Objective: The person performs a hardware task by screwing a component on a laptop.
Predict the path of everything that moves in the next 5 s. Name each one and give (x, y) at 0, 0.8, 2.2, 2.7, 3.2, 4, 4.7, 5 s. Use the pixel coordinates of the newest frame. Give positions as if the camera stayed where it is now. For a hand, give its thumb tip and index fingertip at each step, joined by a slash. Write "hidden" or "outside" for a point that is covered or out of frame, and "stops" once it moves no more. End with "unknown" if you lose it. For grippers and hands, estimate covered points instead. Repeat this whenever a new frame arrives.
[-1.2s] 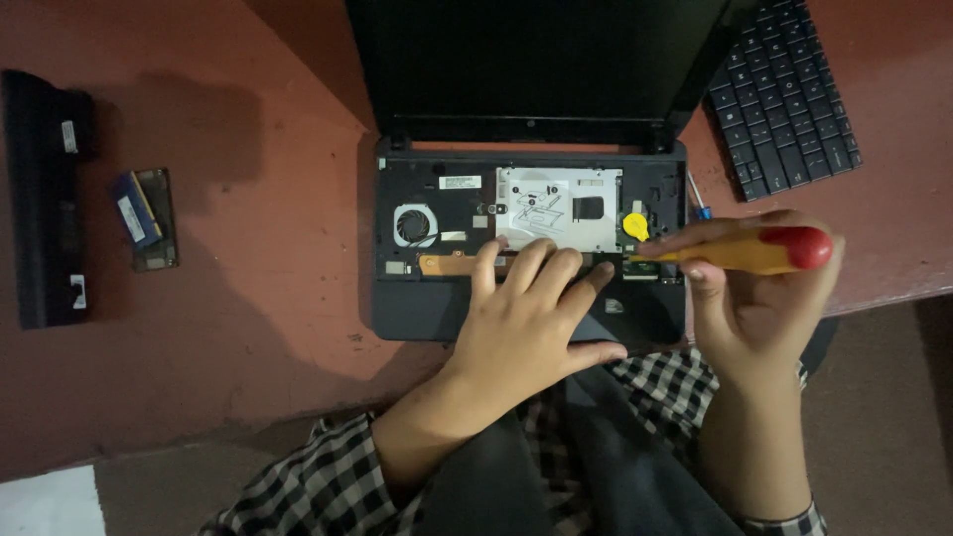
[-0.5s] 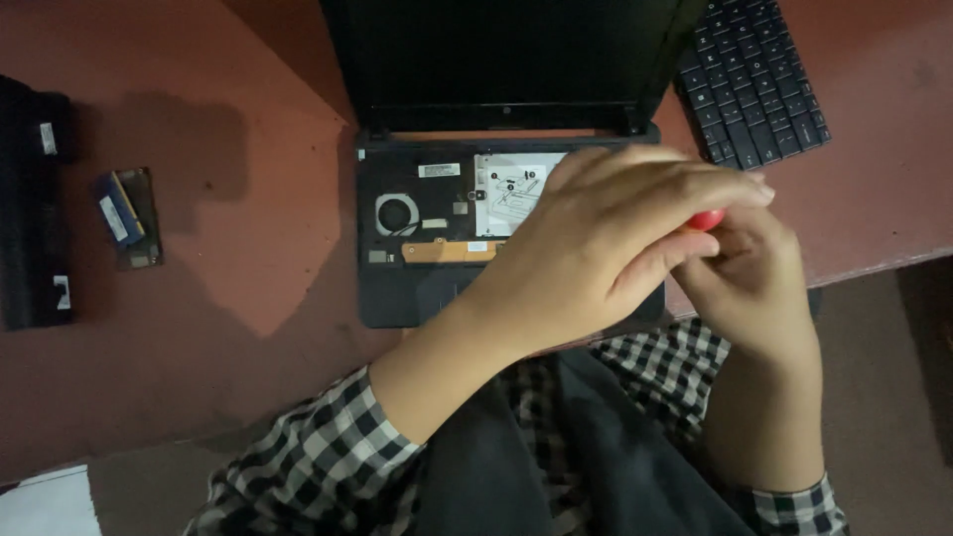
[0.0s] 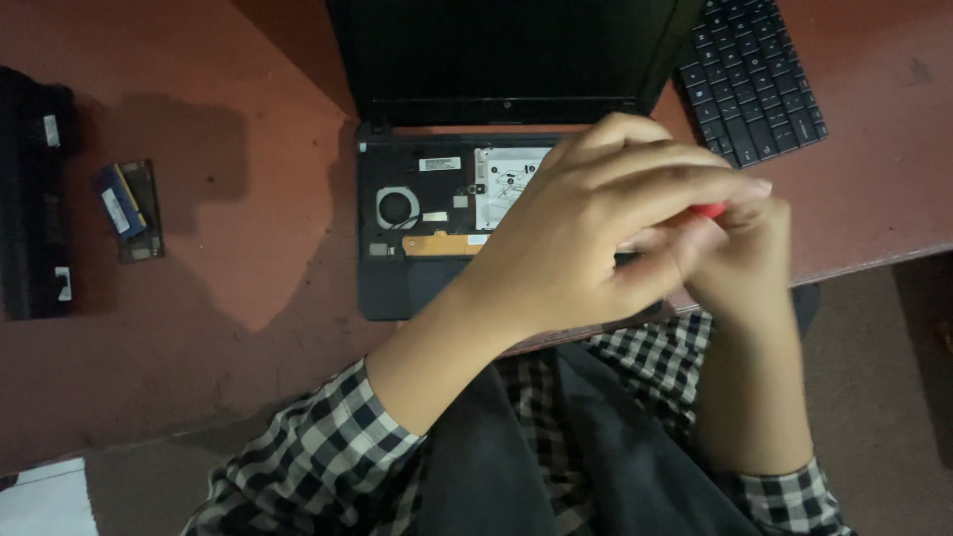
yellow screwdriver with red cap: (700, 213) (701, 212) (683, 234) (678, 224) (792, 278) (790, 420) (835, 308) (809, 181)
left hand: (712, 223)/(765, 185) (706, 234)/(747, 188) (655, 240)/(706, 178) (204, 190)/(229, 175) (336, 225)/(348, 231) (563, 384)/(514, 373) (624, 304)/(615, 194) (652, 331)/(653, 203)
right hand: (649, 220)/(642, 214) (649, 207)/(663, 196) (658, 249)/(668, 258) (617, 248)/(669, 211) (738, 248)/(813, 244) (845, 454)/(862, 404) (871, 340)/(894, 289) (752, 179)/(788, 145)

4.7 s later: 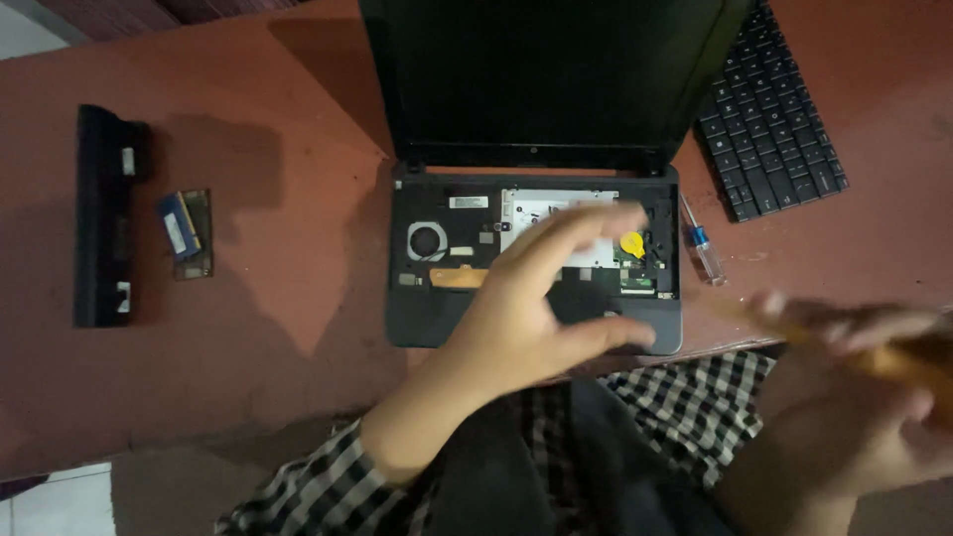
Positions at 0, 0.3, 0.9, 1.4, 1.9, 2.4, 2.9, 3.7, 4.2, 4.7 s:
yellow screwdriver with red cap: (864, 351) (836, 226) (787, 211) (778, 210) (751, 208) (772, 203) (767, 199) (759, 191) (781, 206) (755, 190)
left hand: (650, 337)/(643, 231) (676, 365)/(679, 239) (675, 360)/(678, 233) (676, 363)/(680, 234) (764, 257)/(756, 165) (793, 213)/(834, 181) (808, 215)/(833, 163) (774, 199)/(811, 160) (783, 222)/(832, 160) (792, 208)/(822, 154)
right hand: (902, 385)/(924, 335) (778, 221)/(814, 190) (729, 213)/(757, 187) (720, 213)/(743, 193) (683, 218)/(736, 182) (733, 196)/(735, 207) (726, 182)/(744, 214) (724, 211)/(717, 192) (725, 198)/(741, 223) (714, 185)/(732, 202)

